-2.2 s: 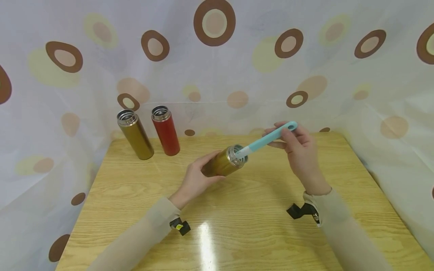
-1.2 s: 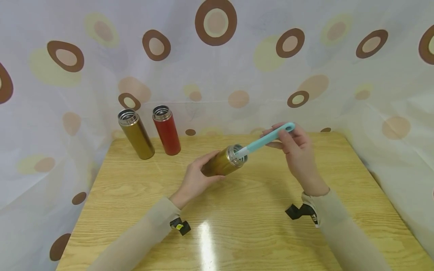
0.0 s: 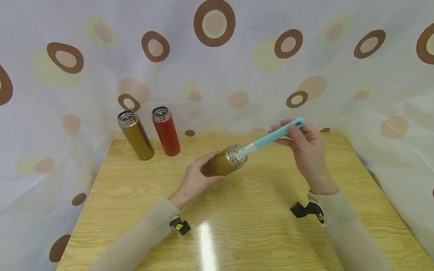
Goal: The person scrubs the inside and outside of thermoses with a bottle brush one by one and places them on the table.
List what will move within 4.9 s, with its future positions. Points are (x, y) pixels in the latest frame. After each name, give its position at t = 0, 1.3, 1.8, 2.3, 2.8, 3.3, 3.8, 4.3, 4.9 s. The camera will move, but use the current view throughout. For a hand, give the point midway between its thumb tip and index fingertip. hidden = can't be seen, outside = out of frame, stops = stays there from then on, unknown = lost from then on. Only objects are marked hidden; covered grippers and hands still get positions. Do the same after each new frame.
blue-handled yellow sponge bottle brush: (257, 145) (244, 153) (251, 147) (245, 153) (248, 151) (242, 155) (255, 147) (263, 144) (273, 140)
right hand: (285, 126) (266, 139) (278, 130) (269, 137) (276, 133) (262, 142) (277, 135) (290, 129) (300, 124)

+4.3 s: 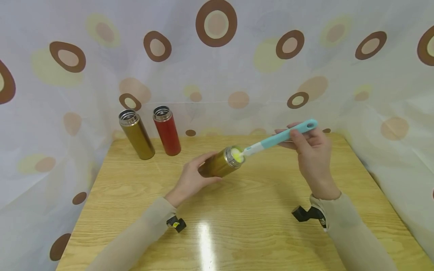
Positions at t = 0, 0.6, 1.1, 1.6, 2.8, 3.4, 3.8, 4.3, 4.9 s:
gold metal thermos: (220, 163) (219, 163) (216, 162) (213, 162) (210, 160) (208, 156) (208, 156) (209, 161) (215, 162)
blue-handled yellow sponge bottle brush: (264, 144) (274, 140) (280, 137) (281, 136) (290, 131) (287, 138) (285, 140) (280, 132) (282, 126)
left hand: (225, 164) (224, 164) (221, 163) (219, 164) (213, 163) (212, 158) (212, 158) (216, 161) (218, 163)
right hand: (291, 130) (302, 125) (310, 121) (309, 122) (322, 120) (314, 126) (314, 125) (314, 117) (316, 115)

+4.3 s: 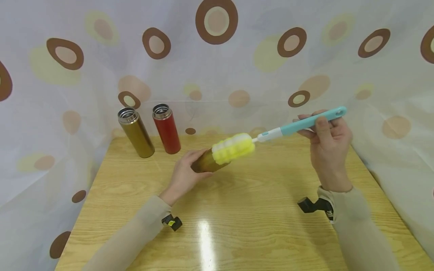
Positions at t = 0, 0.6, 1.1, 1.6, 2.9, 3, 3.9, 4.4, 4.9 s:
gold metal thermos: (209, 160) (215, 161) (212, 157) (210, 153) (216, 160) (216, 159) (204, 155) (200, 156) (197, 151)
blue-handled yellow sponge bottle brush: (281, 132) (283, 126) (287, 126) (287, 129) (282, 123) (282, 123) (287, 134) (276, 134) (265, 135)
left hand: (216, 160) (218, 163) (216, 159) (214, 155) (220, 161) (220, 161) (210, 153) (206, 153) (203, 148)
right hand: (316, 116) (318, 115) (321, 115) (319, 118) (317, 113) (318, 114) (321, 122) (307, 128) (298, 143)

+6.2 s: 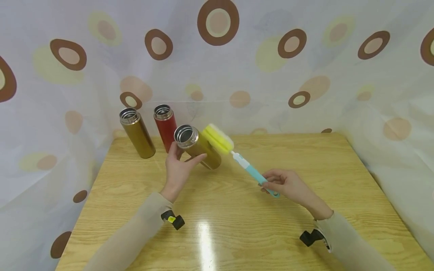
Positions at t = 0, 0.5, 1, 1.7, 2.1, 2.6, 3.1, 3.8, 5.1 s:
right hand: (264, 181) (259, 182) (262, 184) (259, 182) (258, 179) (260, 177) (259, 177) (255, 181) (255, 187)

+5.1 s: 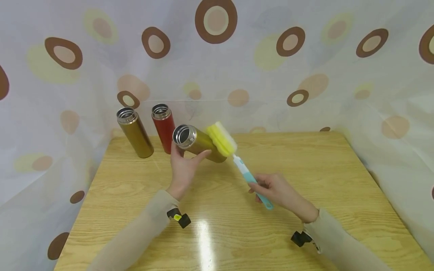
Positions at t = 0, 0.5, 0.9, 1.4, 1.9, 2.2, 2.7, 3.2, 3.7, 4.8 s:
gold metal thermos: (200, 144) (204, 147) (202, 143) (211, 149) (203, 143) (205, 144) (208, 148) (201, 143) (206, 148) (206, 145)
blue-handled yellow sponge bottle brush: (242, 167) (237, 165) (247, 168) (243, 156) (251, 167) (249, 166) (244, 164) (249, 170) (239, 162) (240, 161)
left hand: (204, 140) (208, 144) (207, 142) (216, 148) (209, 143) (210, 143) (212, 145) (206, 141) (210, 144) (211, 144)
right hand: (254, 186) (249, 187) (257, 186) (257, 178) (263, 184) (261, 184) (257, 184) (260, 186) (252, 184) (251, 183)

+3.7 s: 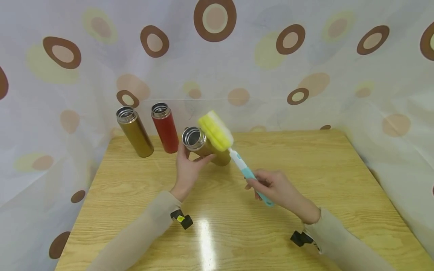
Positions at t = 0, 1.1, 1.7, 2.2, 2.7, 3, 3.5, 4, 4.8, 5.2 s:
gold metal thermos: (205, 147) (206, 144) (203, 141) (207, 146) (198, 140) (195, 138) stops
blue-handled yellow sponge bottle brush: (239, 161) (240, 160) (249, 170) (243, 163) (252, 169) (256, 164) (259, 164) (254, 164) (257, 162) (248, 168)
left hand: (210, 143) (211, 143) (207, 140) (211, 144) (201, 137) (196, 136) (193, 136) (193, 136) stops
right hand: (252, 183) (251, 182) (259, 186) (255, 183) (263, 185) (269, 180) (273, 171) (273, 169) (276, 167) (266, 171)

